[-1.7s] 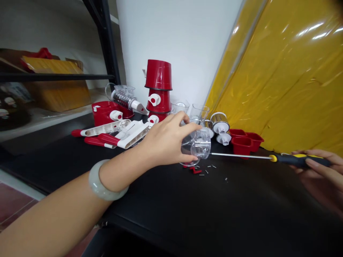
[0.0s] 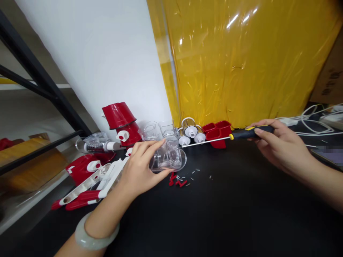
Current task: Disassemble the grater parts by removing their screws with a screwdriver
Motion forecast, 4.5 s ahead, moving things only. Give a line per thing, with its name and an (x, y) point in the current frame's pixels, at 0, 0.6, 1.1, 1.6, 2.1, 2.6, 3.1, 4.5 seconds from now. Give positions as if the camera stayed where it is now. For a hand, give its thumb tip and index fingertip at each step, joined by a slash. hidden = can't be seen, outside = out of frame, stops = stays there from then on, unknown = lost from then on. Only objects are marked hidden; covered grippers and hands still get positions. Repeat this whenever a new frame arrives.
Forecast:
clear plastic grater housing: (168, 157) (168, 160) stops
black and yellow screwdriver: (229, 137) (228, 141) (226, 141) (228, 141) (227, 140) (228, 143) (227, 145) (226, 143)
left hand: (168, 166)/(165, 141) (169, 170)/(166, 144) (171, 172)/(166, 144) (172, 173)/(167, 149) (169, 170)/(163, 147) (171, 173)/(165, 148) stops
right hand: (253, 130)/(258, 125) (258, 126)/(250, 130) (258, 128)/(248, 129) (253, 140)/(248, 125) (253, 135)/(249, 131) (252, 129)/(250, 134) (251, 126)/(247, 137) (258, 131)/(253, 125)

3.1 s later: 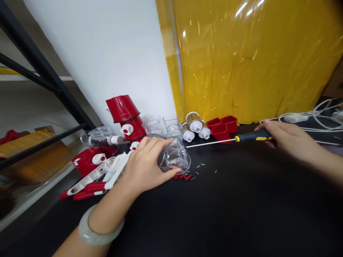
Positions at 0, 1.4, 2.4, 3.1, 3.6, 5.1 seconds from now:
right hand: (262, 119)/(256, 131) (269, 124)/(264, 118) (254, 137)/(255, 124) (265, 126)/(257, 121) (256, 139)/(257, 123) (250, 135)/(246, 133)

